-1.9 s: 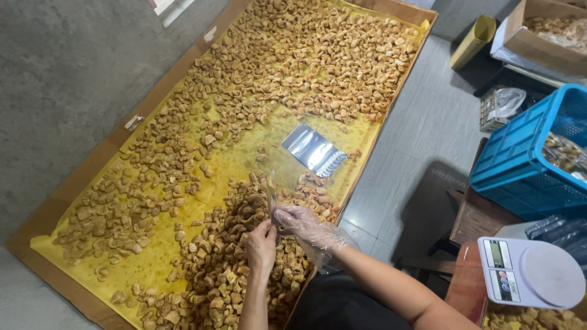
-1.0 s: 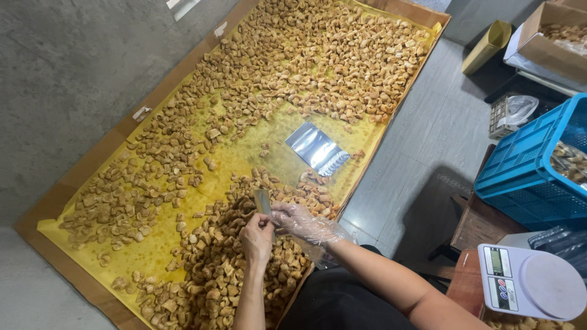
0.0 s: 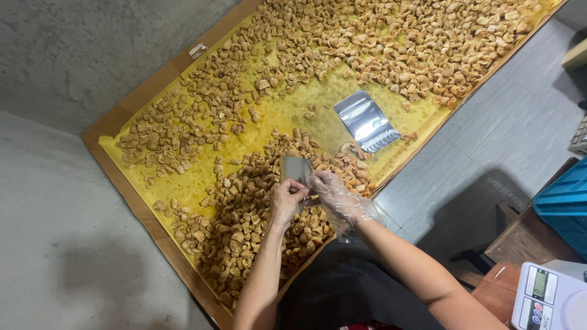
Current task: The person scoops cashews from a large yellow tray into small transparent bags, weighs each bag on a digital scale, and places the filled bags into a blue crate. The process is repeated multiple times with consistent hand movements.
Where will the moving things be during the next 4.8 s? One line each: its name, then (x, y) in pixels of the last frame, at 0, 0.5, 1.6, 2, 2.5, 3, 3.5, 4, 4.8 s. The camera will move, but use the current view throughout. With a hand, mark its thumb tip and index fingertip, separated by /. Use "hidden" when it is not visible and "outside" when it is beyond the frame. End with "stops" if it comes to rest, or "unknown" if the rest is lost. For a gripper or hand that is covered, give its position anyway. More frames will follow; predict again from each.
clear and silver zip pouch: (296, 174) (299, 176) (282, 180) (274, 210) (271, 213) (278, 211) (278, 212) (282, 216) (305, 192)
left hand: (306, 190)/(304, 189) (303, 192)/(304, 182) (282, 223)/(258, 199) (243, 226)/(239, 215) (243, 214)/(239, 213) (252, 213)/(240, 204) (252, 212)/(255, 207) (257, 210)/(258, 214) (252, 203)/(260, 202)
right hand: (309, 176)/(304, 181) (310, 188)/(311, 190) (289, 211)/(277, 187) (311, 204)/(305, 201) (287, 215)/(279, 210) (307, 219)/(304, 217) (307, 225)/(298, 209) (307, 223)/(298, 217) (345, 186)/(333, 182)

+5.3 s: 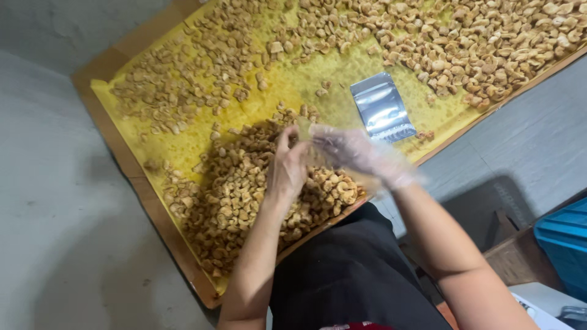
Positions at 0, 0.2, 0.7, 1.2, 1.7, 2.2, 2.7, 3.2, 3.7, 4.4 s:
clear and silver zip pouch: (310, 148) (272, 147) (257, 179) (251, 193) (303, 180) (320, 172) (320, 172) (303, 188) (261, 181) (251, 175)
handful of cashews: hidden hidden (332, 168) (322, 164) (317, 151) (318, 162) (317, 163) hidden hidden hidden
left hand: (299, 158)/(310, 148) (262, 159)/(265, 132) (239, 200)/(232, 179) (238, 216)/(229, 188) (307, 189)/(287, 164) (328, 184)/(299, 158) (329, 186)/(300, 159) (298, 201)/(292, 176) (248, 197)/(243, 178) (243, 192)/(234, 169)
right hand: (316, 151)/(310, 138) (365, 128)/(361, 137) (336, 146)/(336, 161) (324, 143)/(312, 151) (342, 117)/(314, 129) (337, 138)/(324, 144) (332, 134)/(337, 120) (347, 119)/(345, 120) (308, 85)/(312, 82) (293, 171)/(290, 152)

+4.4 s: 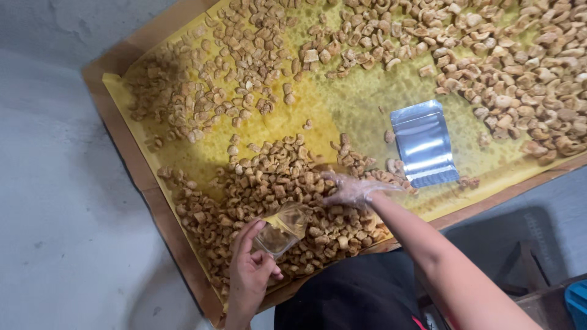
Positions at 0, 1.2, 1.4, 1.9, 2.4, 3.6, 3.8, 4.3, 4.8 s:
clear and silver zip pouch: (281, 232) (348, 243) (356, 235) (363, 250) (334, 252) (346, 235) (354, 232) (356, 239) (330, 233)
handful of cashews: (328, 190) (363, 257) (364, 259) hidden hidden hidden hidden hidden hidden
handful of cashews: hidden hidden hidden hidden (395, 183) (368, 241) (360, 244) hidden hidden
left hand: (270, 254)/(261, 220) (359, 250)/(331, 221) (365, 252)/(339, 220) (351, 257)/(353, 231) (323, 263)/(325, 232) (351, 248)/(340, 211) (350, 251)/(348, 213) (347, 248)/(349, 218) (317, 247)/(322, 214)
right hand: (322, 204)/(320, 176) (383, 266)/(384, 229) (388, 262)/(386, 241) (485, 238)/(499, 211) (398, 175)/(421, 165) (367, 251)/(358, 218) (386, 231)/(371, 214) (423, 236)/(402, 224) (423, 150)/(426, 136)

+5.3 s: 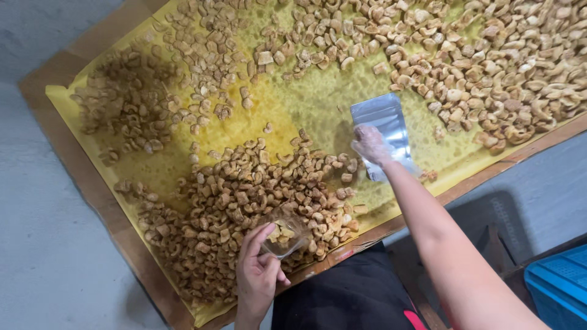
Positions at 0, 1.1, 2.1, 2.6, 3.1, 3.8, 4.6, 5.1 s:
clear and silver zip pouch: (285, 235) (328, 258) outside outside outside outside outside outside
left hand: (275, 259)/(273, 226) (313, 284)/(326, 251) outside outside outside outside outside outside
right hand: (356, 142)/(354, 137) (415, 266)/(422, 241) outside outside outside outside outside outside

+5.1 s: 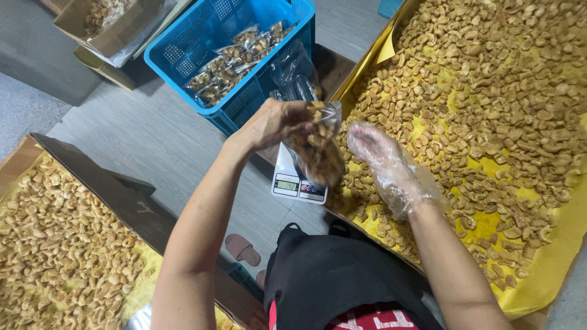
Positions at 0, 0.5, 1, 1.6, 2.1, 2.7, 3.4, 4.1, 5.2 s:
clear and silver zip pouch: (316, 142) (321, 203) (328, 202) (331, 203) (334, 208) (330, 211) (336, 214) (318, 218) (217, 56)
left hand: (313, 127)/(312, 123) (319, 171)/(329, 160) (326, 168)/(321, 162) (328, 176)/(337, 158) (330, 165)/(329, 161) (336, 156)/(338, 148) (323, 182)/(317, 172) (291, 190)/(301, 184) (223, 66)/(219, 49)
right hand: (351, 145)/(347, 129) (338, 152)/(324, 153) (341, 154)/(330, 147) (335, 144)/(328, 148) (335, 162)/(336, 160) (339, 159)/(336, 160) (335, 163)/(329, 165) (317, 179)/(307, 180) (308, 132)/(318, 140)

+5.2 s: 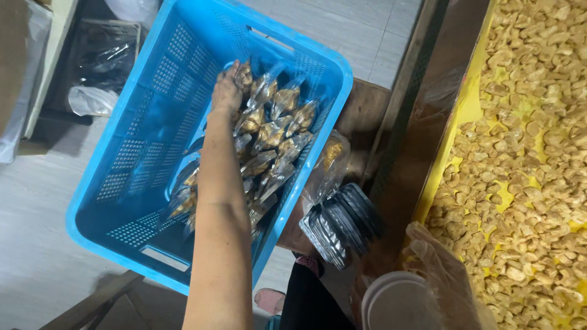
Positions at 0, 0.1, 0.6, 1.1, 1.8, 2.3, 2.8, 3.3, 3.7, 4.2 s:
clear and silver zip pouch: (242, 79) (246, 77) (276, 68) hidden hidden hidden hidden hidden hidden hidden
left hand: (244, 84)/(237, 59) (253, 76)/(236, 54) (282, 206)/(281, 204) outside/(387, 328) outside outside outside outside outside outside
right hand: (418, 238)/(413, 226) (417, 239)/(411, 228) (332, 230)/(320, 214) outside outside outside outside outside outside outside

